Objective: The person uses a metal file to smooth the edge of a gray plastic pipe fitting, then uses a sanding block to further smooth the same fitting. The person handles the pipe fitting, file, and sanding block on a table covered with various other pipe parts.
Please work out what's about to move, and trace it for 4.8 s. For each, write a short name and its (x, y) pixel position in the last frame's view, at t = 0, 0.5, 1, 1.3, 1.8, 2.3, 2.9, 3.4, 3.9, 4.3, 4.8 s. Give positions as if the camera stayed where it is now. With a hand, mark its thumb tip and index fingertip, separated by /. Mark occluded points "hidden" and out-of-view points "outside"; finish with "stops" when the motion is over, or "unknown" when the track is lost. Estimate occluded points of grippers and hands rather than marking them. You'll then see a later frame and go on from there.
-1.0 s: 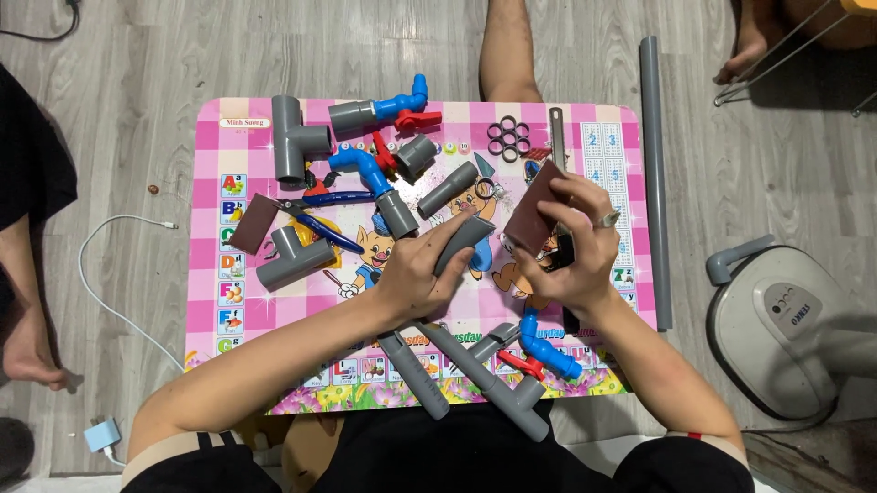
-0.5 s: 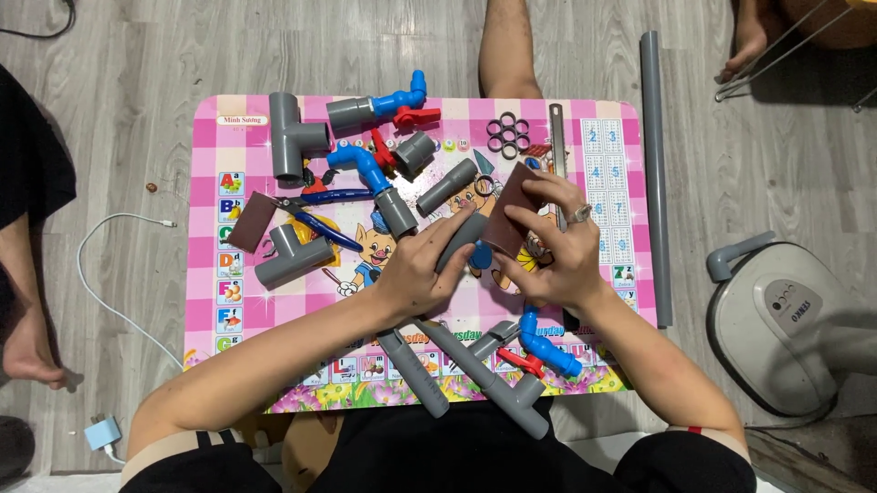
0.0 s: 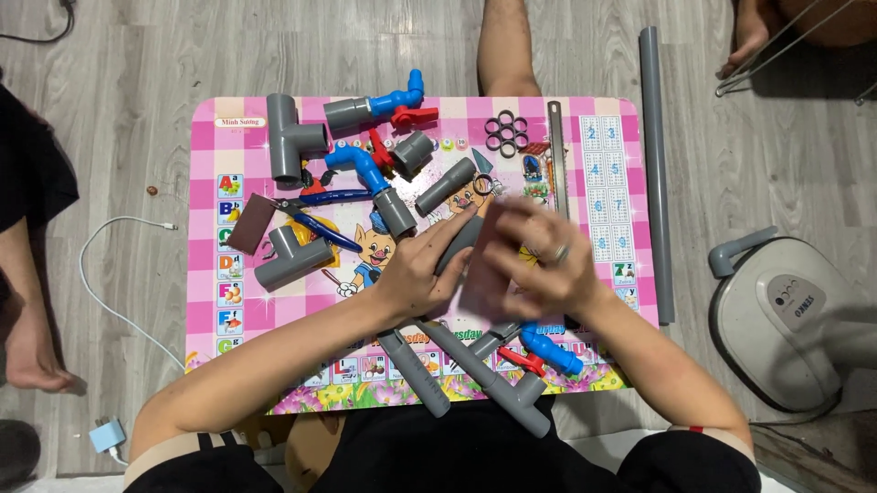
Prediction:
short gray plastic pipe piece: (459, 242) (463, 235) (461, 241) (461, 242) (464, 249) (463, 244) (458, 245) (461, 245) (461, 251) (456, 249) (463, 265)
brown sanding block: (491, 257) (539, 201) (512, 212) (510, 218) (523, 206) (528, 205) (484, 255) (491, 252) (508, 216) (533, 193) hidden
left hand: (470, 248)/(481, 205) (459, 240)/(474, 201) (469, 250)/(477, 206) (469, 251)/(476, 208) (470, 259)/(478, 213) (471, 252)/(479, 208) (464, 252)/(479, 200) (462, 258)/(479, 205) (460, 259)/(478, 208) (456, 259)/(476, 214) (464, 280)/(471, 246)
right hand: (488, 298)/(482, 254) (515, 244)/(540, 188) (486, 254)/(503, 205) (485, 261)/(500, 214) (505, 235)/(524, 196) (503, 243)/(531, 194) (466, 297)/(481, 256) (473, 295)/(495, 246) (483, 257)/(511, 218) (506, 233)/(536, 195) (467, 276)/(459, 227)

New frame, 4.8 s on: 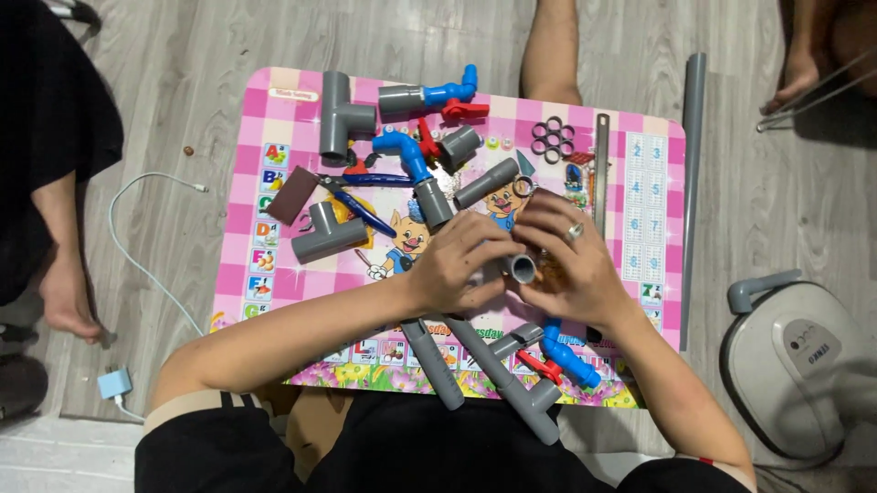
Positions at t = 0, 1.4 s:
short gray plastic pipe piece: (510, 264) (546, 311)
left hand: (513, 280)/(522, 246) (799, 176)/(844, 182)
right hand: (510, 277)/(511, 226) (718, 281)/(829, 222)

